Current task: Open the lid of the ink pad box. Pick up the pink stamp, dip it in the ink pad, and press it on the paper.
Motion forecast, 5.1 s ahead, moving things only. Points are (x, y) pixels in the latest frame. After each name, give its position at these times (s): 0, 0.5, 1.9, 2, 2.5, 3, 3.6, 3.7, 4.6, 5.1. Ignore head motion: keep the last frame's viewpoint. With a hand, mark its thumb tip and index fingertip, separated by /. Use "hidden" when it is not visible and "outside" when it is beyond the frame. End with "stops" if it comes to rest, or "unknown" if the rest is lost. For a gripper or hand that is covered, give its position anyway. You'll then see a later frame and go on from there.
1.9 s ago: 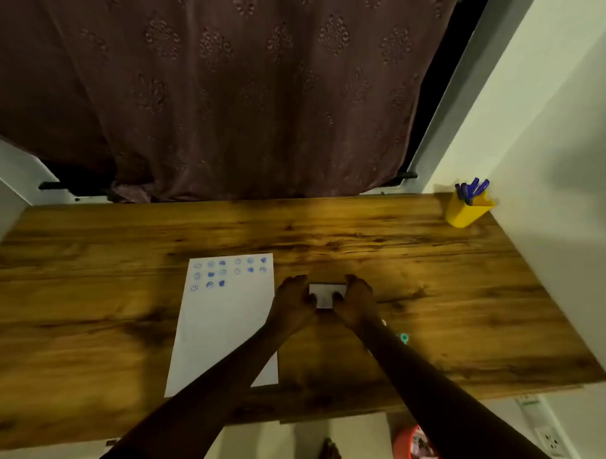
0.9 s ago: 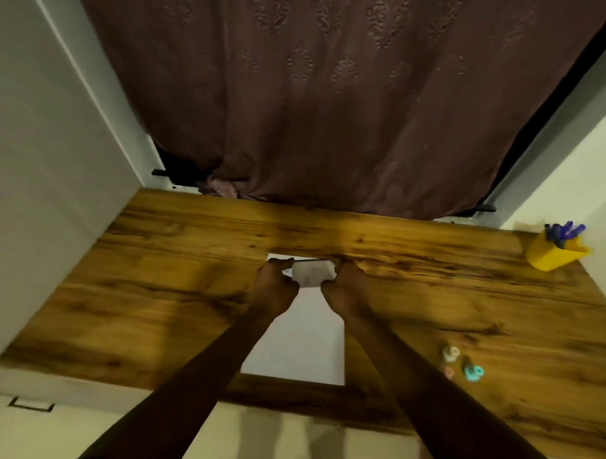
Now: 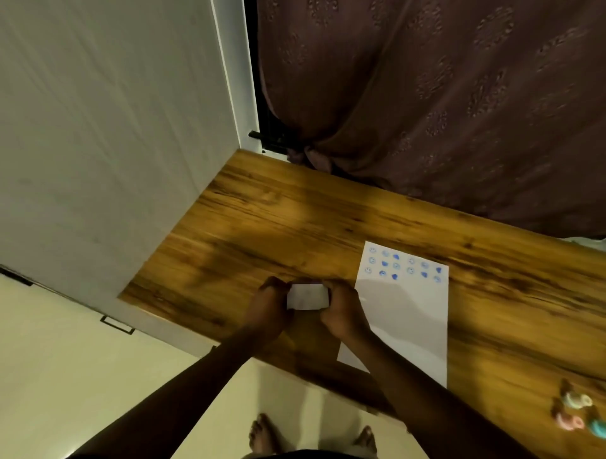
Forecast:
pink stamp: (569, 421) (569, 421) (569, 421) (569, 421) (569, 421) (557, 402) (541, 377) (538, 372) (399, 296) (319, 292)
pink stamp cap: hidden hidden hidden hidden hidden hidden hidden hidden (350, 270) (276, 273)
left hand: (290, 301)/(292, 289) (294, 300)/(292, 289) (283, 286)/(290, 288) (284, 283)/(290, 279) (392, 292)/(395, 283) (498, 357)/(496, 349) (514, 377)/(516, 365) (515, 375)/(528, 362) (354, 278)/(352, 268) (279, 279)/(279, 270)
right hand: (314, 304)/(321, 278) (323, 301)/(321, 282) (327, 277)/(330, 272) (328, 274)/(331, 270) (430, 295)/(427, 289) (564, 393)/(574, 390) (555, 376)/(564, 410) (553, 361)/(546, 382) (396, 296)/(401, 294) (320, 299)/(320, 288)

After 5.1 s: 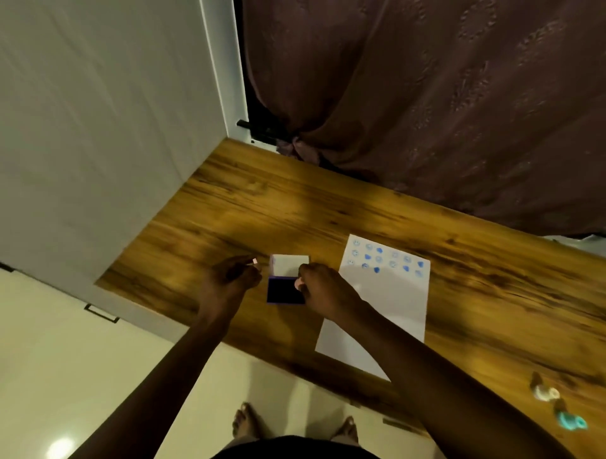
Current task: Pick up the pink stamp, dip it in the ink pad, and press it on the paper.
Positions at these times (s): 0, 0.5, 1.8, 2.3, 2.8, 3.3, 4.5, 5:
pink stamp: (299, 283) hidden (392, 271) (390, 273) (410, 261) (417, 302) (485, 326) (480, 324)
pink stamp cap: (255, 262) (262, 258) (335, 272) (337, 272) (347, 274) (402, 297) hidden hidden
left hand: (257, 269)/(258, 259) (263, 266)/(265, 257) (336, 277)/(342, 266) (341, 276)/(341, 269) (350, 280)/(348, 269) (402, 306)/(402, 285) (446, 344)/(452, 329) (447, 340)/(447, 325)
right hand: (300, 290)/(300, 279) (295, 299)/(294, 281) (389, 272)/(396, 265) (383, 276)/(395, 263) (407, 259)/(409, 264) (420, 308)/(418, 296) (488, 323)/(489, 327) (482, 324)/(488, 320)

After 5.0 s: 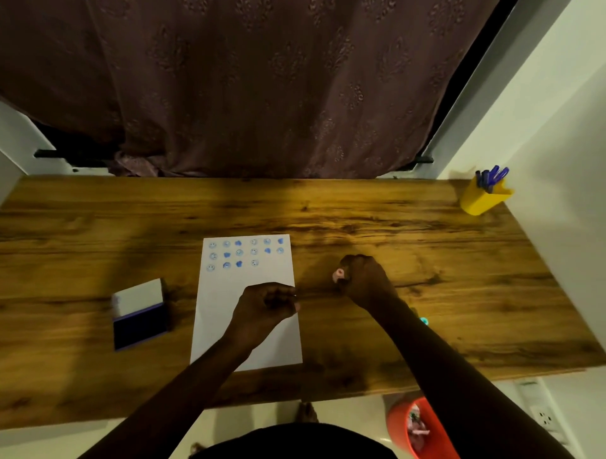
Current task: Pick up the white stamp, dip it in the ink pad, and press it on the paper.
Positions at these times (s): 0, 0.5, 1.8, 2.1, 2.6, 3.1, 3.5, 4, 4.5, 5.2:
white stamp: hidden (400, 308) (234, 294) (180, 300) (131, 328) (132, 331) (137, 320) (267, 254) (264, 259) (269, 253)
white stamp cap: hidden hidden (216, 295) (132, 305) (59, 334) (75, 328) (95, 316) (162, 303) (187, 295) (195, 289)
left hand: (299, 306)/(297, 293) (313, 308)/(313, 294) (218, 301)/(217, 280) (137, 310)/(138, 301) (55, 341)/(60, 329) (75, 334)/(80, 323) (94, 320)/(99, 309) (166, 311)/(158, 298) (189, 299)/(188, 291) (197, 294)/(197, 283)
right hand: (337, 276)/(343, 269) (393, 307)/(398, 294) (241, 298)/(238, 282) (182, 304)/(188, 294) (143, 328)/(139, 315) (149, 332)/(146, 324) (143, 322)/(148, 311) (270, 254)/(275, 254) (265, 261)/(268, 248) (265, 254)/(275, 249)

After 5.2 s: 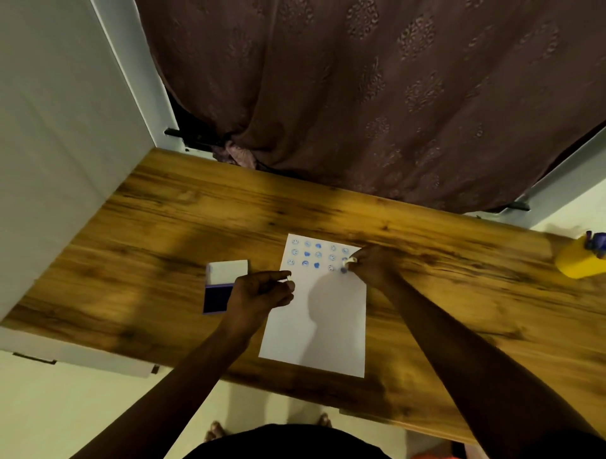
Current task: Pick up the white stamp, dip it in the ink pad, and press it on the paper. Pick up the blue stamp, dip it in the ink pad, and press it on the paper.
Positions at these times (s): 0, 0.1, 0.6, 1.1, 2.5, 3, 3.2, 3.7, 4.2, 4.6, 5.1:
white stamp: (349, 262) (357, 256) (356, 295) (372, 310) (431, 306) stops
blue stamp: (495, 377) (495, 377) (495, 377) (495, 377) (495, 377) (502, 376) (497, 370) (421, 320) (340, 303) (270, 289) (210, 293)
white stamp cap: (289, 279) (292, 279) (349, 293) (369, 309) hidden hidden hidden hidden hidden hidden hidden
blue stamp cap: hidden hidden hidden hidden hidden hidden hidden hidden (325, 302) (230, 288) (159, 300)
left hand: (291, 284)/(290, 274) (294, 285)/(293, 272) (346, 302)/(353, 281) (366, 318)/(374, 299) (400, 334)/(400, 321) (424, 349)/(427, 338) (424, 350)/(429, 339) (402, 323)/(410, 308) (322, 304)/(326, 285) (230, 295)/(231, 285) (156, 305)/(160, 297)
right hand: (346, 263)/(353, 260) (355, 257)/(358, 261) (362, 301)/(357, 290) (381, 313)/(374, 311) (449, 317)/(458, 299) (488, 376)/(505, 375) (484, 369)/(498, 381) (421, 321)/(417, 319) (342, 310)/(336, 292) (266, 293)/(273, 284) (209, 294)/(214, 282)

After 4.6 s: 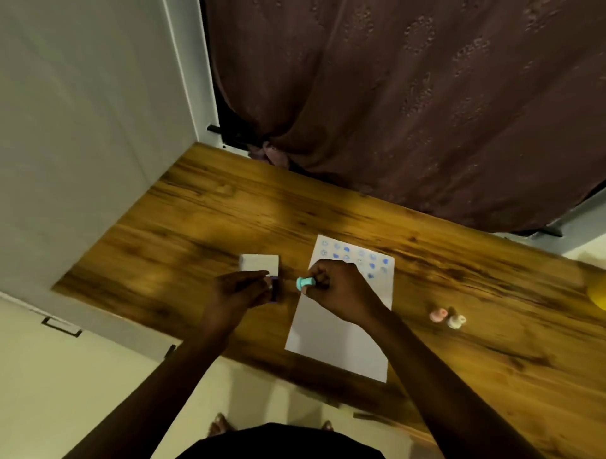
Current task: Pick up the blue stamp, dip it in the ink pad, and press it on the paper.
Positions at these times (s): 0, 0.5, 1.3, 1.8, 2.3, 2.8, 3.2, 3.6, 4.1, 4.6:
blue stamp: (305, 283) (243, 281) (242, 285) (359, 265) (387, 274) (383, 278) (398, 267) (414, 302) (428, 329) (440, 349)
blue stamp cap: (267, 278) (200, 282) (217, 274) (281, 282) (324, 287) (326, 288) (331, 283) (377, 297) (420, 324) (433, 345)
left hand: (266, 285)/(268, 275) (197, 286)/(200, 279) (216, 279)/(219, 274) (279, 288)/(277, 271) (324, 290)/(324, 283) (325, 291)/(325, 281) (332, 287)/(331, 278) (375, 305)/(378, 287) (416, 326)/(431, 305) (427, 349)/(437, 335)
right hand: (300, 287)/(306, 279) (243, 283)/(247, 273) (247, 289)/(248, 275) (355, 266)/(358, 269) (383, 277)/(388, 271) (378, 282)/(387, 270) (391, 268)/(396, 268) (413, 307)/(411, 297) (425, 333)/(424, 320) (444, 351)/(440, 341)

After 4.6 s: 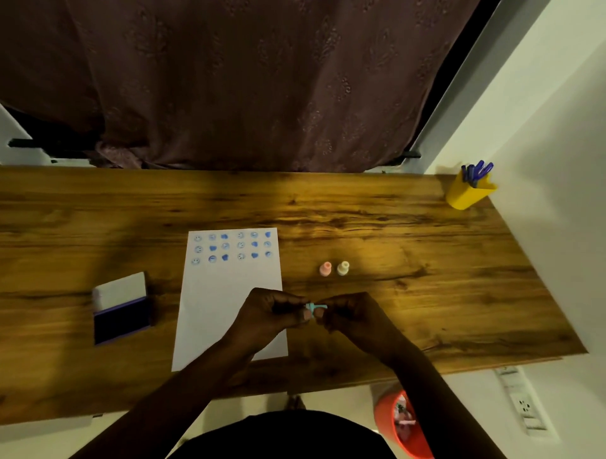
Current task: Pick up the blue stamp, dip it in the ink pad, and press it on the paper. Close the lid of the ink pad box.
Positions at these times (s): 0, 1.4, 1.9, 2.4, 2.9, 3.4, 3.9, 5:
ink pad box with white lid: (121, 308) (121, 308) (121, 308) (124, 306) (126, 305) (127, 306) (126, 319) (125, 330)
blue stamp: (315, 308) hidden (335, 284) stops
left hand: (306, 312)/(310, 296) (243, 296)/(240, 283) (118, 306)/(118, 296) (83, 319)/(81, 323) (91, 316)/(88, 320) (91, 314)/(94, 311) (82, 328)/(90, 318) (94, 335)/(90, 326)
right hand: (319, 308)/(313, 300) (305, 266)/(308, 263) (181, 277)/(184, 275) (139, 286)/(152, 287) (143, 288)/(150, 288) (143, 292)/(146, 285) (154, 307)/(147, 295) (133, 326)/(140, 306)

